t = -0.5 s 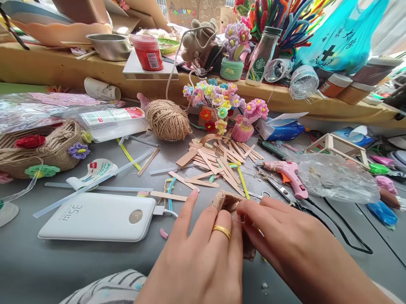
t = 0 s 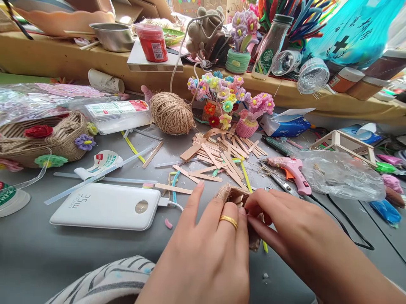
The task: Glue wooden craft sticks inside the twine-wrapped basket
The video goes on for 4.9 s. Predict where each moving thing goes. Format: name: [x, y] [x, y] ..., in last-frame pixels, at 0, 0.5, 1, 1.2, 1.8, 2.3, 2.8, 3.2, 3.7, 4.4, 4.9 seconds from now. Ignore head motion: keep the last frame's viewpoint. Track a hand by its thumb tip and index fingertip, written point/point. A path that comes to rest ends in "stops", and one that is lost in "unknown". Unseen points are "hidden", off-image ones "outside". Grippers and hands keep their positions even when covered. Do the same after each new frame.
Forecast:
left hand: [237, 238]/[247, 209] [240, 240]/[247, 209] [228, 238]/[246, 211] [228, 239]/[249, 211] [227, 238]/[251, 209] [225, 244]/[250, 208] [225, 243]/[249, 209] [229, 246]/[249, 207] [225, 244]/[247, 210] [227, 242]/[245, 208] [229, 243]/[246, 207]
right hand: [255, 217]/[256, 225] [254, 212]/[248, 218] [257, 212]/[251, 220] [257, 212]/[254, 221] [256, 214]/[251, 221] [254, 212]/[254, 222] [255, 210]/[246, 203] [259, 210]/[249, 203] [252, 211]/[246, 212] stops

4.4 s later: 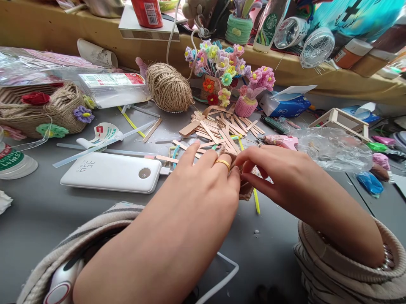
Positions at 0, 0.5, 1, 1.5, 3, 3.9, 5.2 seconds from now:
left hand: [221, 193]/[238, 169] [222, 193]/[239, 168] [223, 195]/[240, 173] [223, 191]/[241, 171] [243, 169]/[237, 176] [240, 166]/[237, 174] unknown
right hand: [244, 171]/[240, 172] [244, 174]/[240, 173] [245, 174]/[241, 173] [246, 174]/[241, 175] [246, 172]/[243, 166] [246, 172]/[238, 161] [249, 173]/[243, 183]

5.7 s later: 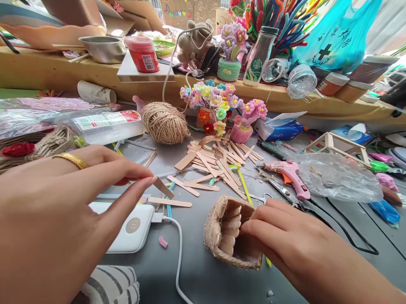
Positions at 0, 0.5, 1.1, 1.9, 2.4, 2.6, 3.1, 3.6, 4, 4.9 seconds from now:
wooden craft stick: hidden [167, 205] [178, 220] [178, 220] [178, 220] [178, 220] [178, 220] [178, 220] [178, 220] hidden
wooden craft stick: hidden hidden [250, 225] [286, 193] [236, 131] [226, 126] [212, 123] [212, 130] [209, 133] [214, 139]
pink hot glue gun: [289, 174] [289, 174] [289, 174] [289, 174] [289, 174] [287, 171] [278, 168] [280, 167] [283, 162] [295, 134]
right hand: [263, 228]/[255, 253] [262, 228]/[256, 253] [267, 215]/[253, 221] [332, 185]/[319, 182] [289, 167]/[296, 176] [283, 172]/[290, 172] [276, 172]/[281, 169] [280, 170]/[285, 166] [283, 169]/[289, 167] [285, 145]/[300, 156]

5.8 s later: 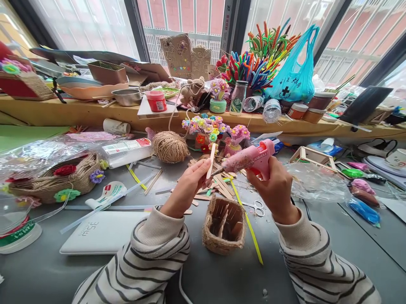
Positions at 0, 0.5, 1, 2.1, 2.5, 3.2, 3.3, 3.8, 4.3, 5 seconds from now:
pink hot glue gun: [252, 159] [252, 159] [252, 158] [251, 157] [252, 156] [253, 156] [253, 156] [254, 156] [256, 155] [259, 153]

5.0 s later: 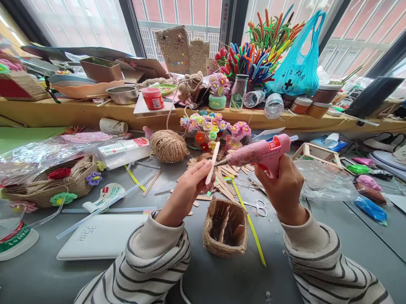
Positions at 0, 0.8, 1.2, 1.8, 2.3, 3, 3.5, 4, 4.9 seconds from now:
pink hot glue gun: [261, 153] [263, 151] [265, 150] [265, 149] [266, 148] [267, 148] [269, 147] [271, 146] [272, 145]
right hand: [255, 163]/[268, 168] [257, 162]/[269, 168] [258, 161]/[270, 167] [259, 160]/[271, 165] [260, 160]/[272, 165] [260, 159]/[272, 165] [262, 158]/[273, 164] stops

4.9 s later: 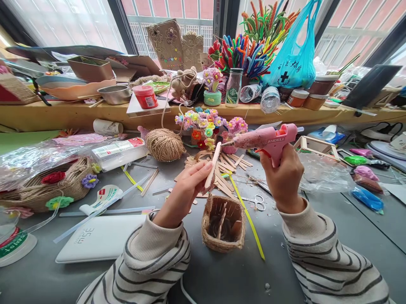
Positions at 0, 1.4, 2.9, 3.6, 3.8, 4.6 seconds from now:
wooden craft stick: [213, 165] [207, 162] [218, 187] hidden hidden [263, 193]
pink hot glue gun: [268, 139] [270, 138] [285, 188] stops
left hand: [216, 164]/[208, 183] [210, 161]/[201, 181] [222, 191]/[222, 224] unknown
right hand: [259, 152]/[271, 158] [262, 149]/[274, 154] [230, 187]/[229, 185] [263, 151]/[264, 148] [280, 143]/[282, 136] [307, 172]/[301, 167]

